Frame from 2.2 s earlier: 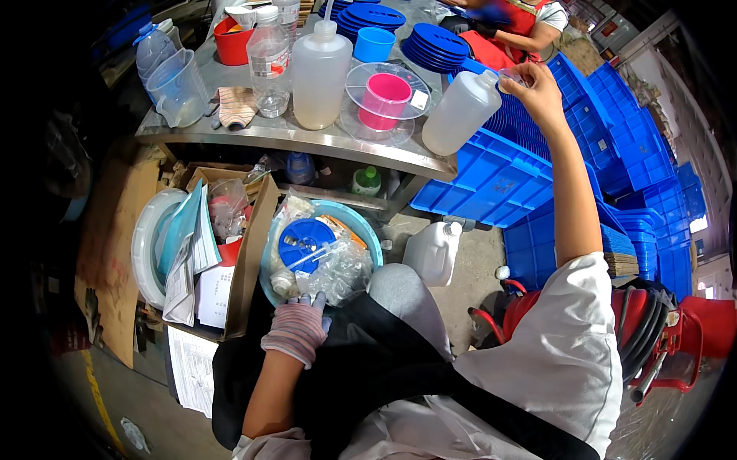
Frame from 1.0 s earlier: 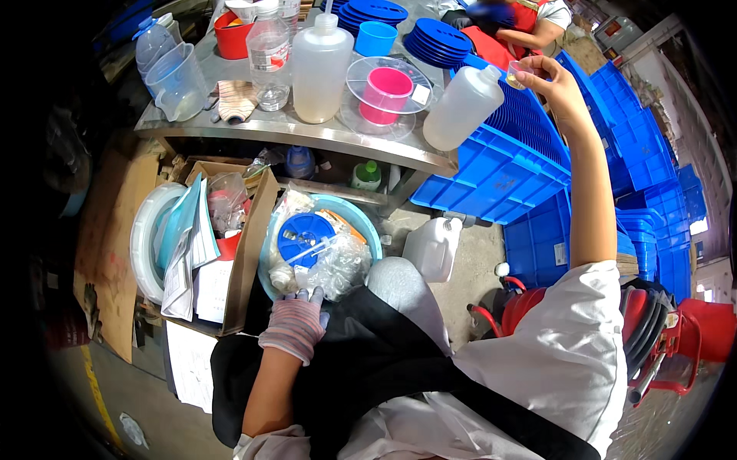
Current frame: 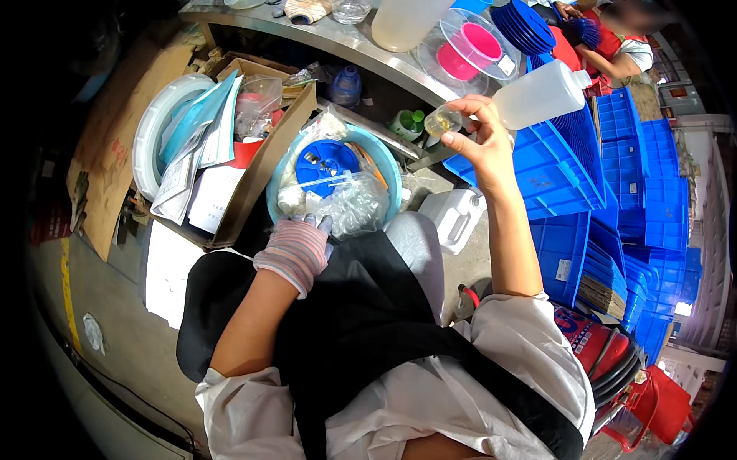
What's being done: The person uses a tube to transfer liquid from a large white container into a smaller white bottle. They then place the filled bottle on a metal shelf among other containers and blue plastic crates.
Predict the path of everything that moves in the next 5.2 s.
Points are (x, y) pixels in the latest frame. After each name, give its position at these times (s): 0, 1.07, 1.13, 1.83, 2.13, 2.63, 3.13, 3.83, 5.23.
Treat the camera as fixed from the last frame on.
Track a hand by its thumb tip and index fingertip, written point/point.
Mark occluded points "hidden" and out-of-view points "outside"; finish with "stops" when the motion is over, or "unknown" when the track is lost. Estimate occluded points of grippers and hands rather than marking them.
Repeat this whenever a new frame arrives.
small clear measuring cup: (443, 121) (457, 134) (456, 138) (460, 145) (464, 150) (478, 143) (483, 143) (599, 108) (587, 75)
right hand: (437, 145)/(447, 112) (454, 157)/(461, 124) (453, 159)/(461, 126) (455, 170)/(463, 137) (469, 164)/(472, 139) (481, 157)/(486, 132) (475, 169)/(488, 134) (599, 118)/(610, 101) (594, 85)/(594, 61)

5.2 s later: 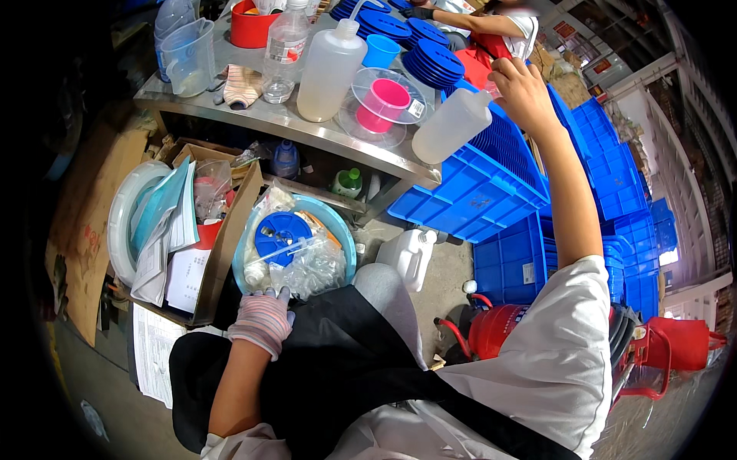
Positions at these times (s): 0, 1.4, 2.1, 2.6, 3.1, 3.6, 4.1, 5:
small clear measuring cup: (493, 91) (521, 98) (422, 167) (411, 158) stops
white jug screw cap: (430, 237) (430, 237) (430, 237) (431, 241) (432, 244) (431, 241) (433, 242) (450, 196)
left hand: (289, 315)/(280, 290) (289, 315)/(281, 289) (313, 309)/(311, 281) (350, 287)/(353, 266) (366, 306)/(374, 290) (363, 302)/(371, 286) (362, 299)/(370, 284) (368, 302)/(376, 289)
right hand: (498, 99)/(492, 77) (516, 101)/(526, 83) (404, 164)/(426, 160) (403, 179)/(442, 171) (423, 239)/(439, 242) (433, 250)/(428, 234) (428, 244)/(434, 230) (441, 191)/(460, 192)

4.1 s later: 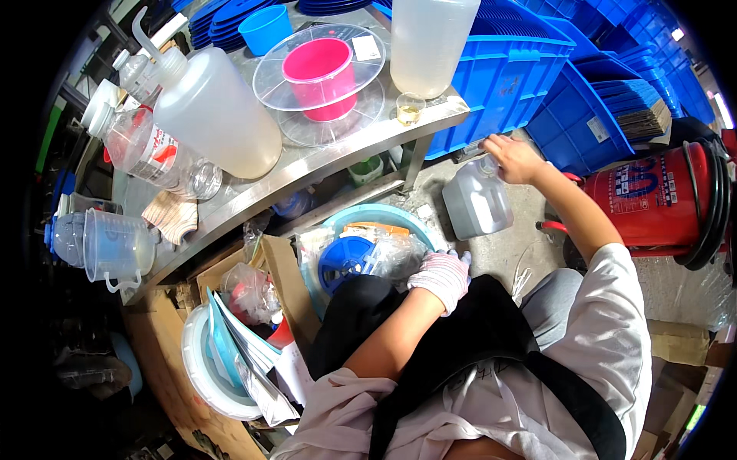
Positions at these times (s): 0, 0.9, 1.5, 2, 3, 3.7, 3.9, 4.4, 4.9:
large white plastic jug: (477, 201) (477, 201) (477, 201) (492, 208) (483, 221) (452, 230) (449, 234) (438, 239) (421, 247)
white jug screw cap: (492, 160) (480, 106) (453, 101) stops
left hand: (465, 277)/(462, 253) (473, 274)/(470, 252) (473, 278)/(470, 256) (456, 269)/(455, 249) (444, 190)/(441, 166) (440, 194)/(452, 181) (448, 195)/(458, 192) stops
right hand: (491, 169)/(487, 152) (472, 115)/(494, 101) (499, 202)/(515, 191) (511, 201)/(524, 184) (509, 109)/(525, 89) (483, 96)/(500, 79) (483, 99)/(502, 80) (476, 97)/(494, 77) (478, 95)/(493, 79)

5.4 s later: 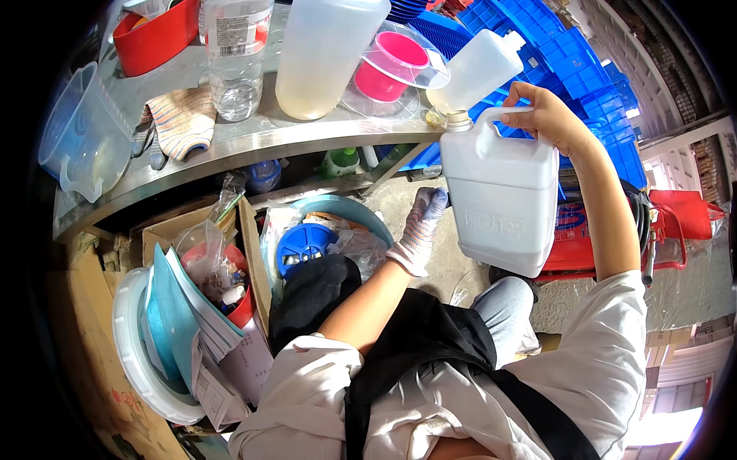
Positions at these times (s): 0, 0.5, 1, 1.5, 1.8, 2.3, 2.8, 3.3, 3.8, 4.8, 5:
large white plastic jug: (500, 194) (497, 193) (496, 193) (497, 195) (513, 202) (474, 214) stops
white jug screw cap: (460, 124) (460, 124) (460, 124) (460, 124) (460, 124) (460, 124) (460, 124) (462, 124) (473, 180) (459, 183) (463, 182)
left hand: (439, 192)/(445, 195) (439, 192)/(445, 194) (438, 192)/(443, 194) (433, 188)/(431, 184) (435, 192)/(425, 193) (407, 207)/(400, 199) (425, 214)/(412, 209) (435, 212)/(422, 206) (445, 219)/(434, 211) (441, 209)/(433, 207) (440, 210)/(432, 207)
right hand: (497, 120)/(507, 112) (497, 119)/(507, 111) (495, 117)/(505, 110) (504, 134)/(513, 128) (515, 163)/(522, 153) (467, 204)/(473, 201) (460, 207)/(472, 204) (446, 129)/(460, 117) (471, 187)/(469, 175) (455, 179)/(471, 189) (459, 188)/(463, 175)

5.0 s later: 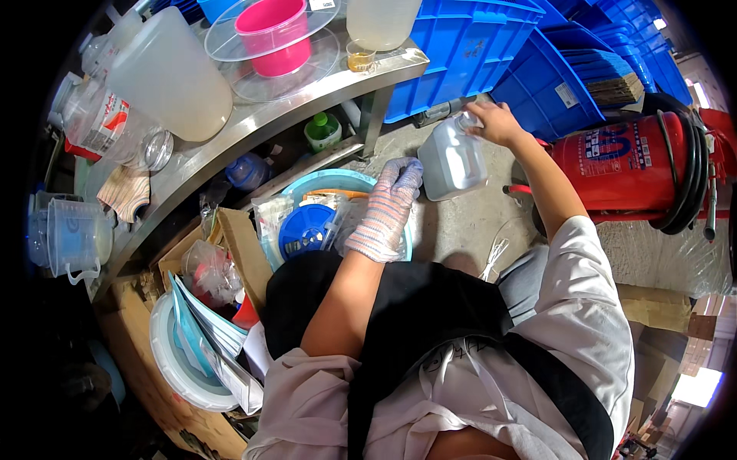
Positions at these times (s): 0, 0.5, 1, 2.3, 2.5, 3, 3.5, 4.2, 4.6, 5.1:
small clear measuring cup: (360, 56) (360, 56) (360, 56) (360, 56) (366, 59) (395, 59) outside outside outside outside
left hand: (417, 167)/(417, 162) (422, 165)/(422, 162) (416, 165)/(418, 162) (427, 171)/(421, 167) (401, 170)/(401, 166) (406, 173)/(403, 168) (414, 161)/(412, 155) (411, 157)/(409, 154) stops
right hand: (463, 126)/(468, 110) (468, 127)/(474, 114) (456, 124)/(467, 113) (364, 73)/(404, 49) (346, 66)/(392, 50) (371, 61)/(403, 49) outside outside outside outside

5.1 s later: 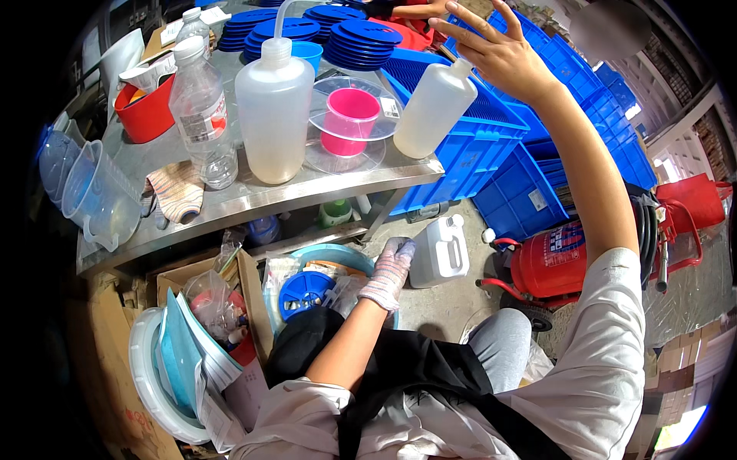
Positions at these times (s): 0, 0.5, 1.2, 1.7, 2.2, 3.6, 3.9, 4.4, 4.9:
small clear measuring cup: (469, 58) (477, 59) (160, 142) (151, 132) hidden hidden hidden hidden hidden
large white plastic jug: (439, 252) (439, 252) (439, 252) (439, 252) (439, 252) (421, 262) (414, 269) stops
white jug screw cap: (456, 221) (456, 221) (456, 221) (456, 221) (456, 221) (439, 229) (414, 239) (414, 239) hidden
translucent tube with nozzle cap: hidden hidden hidden hidden hidden hidden (332, 301) (319, 310) (380, 258)
left hand: (409, 245)/(407, 242) (410, 241)/(411, 240) (400, 236)/(396, 232) (377, 221)/(373, 210) (355, 240)/(370, 230) (380, 239)/(372, 234) (424, 259)/(420, 254) (448, 323)/(445, 305) (417, 313)/(413, 296)
right hand: (471, 60)/(444, 36) (484, 73)/(469, 42) (165, 143)/(157, 92) (131, 174)/(123, 136) (188, 204)/(191, 193) (432, 263)/(440, 254) (429, 266)/(441, 246) (343, 282)/(334, 281) (423, 240)/(415, 232)

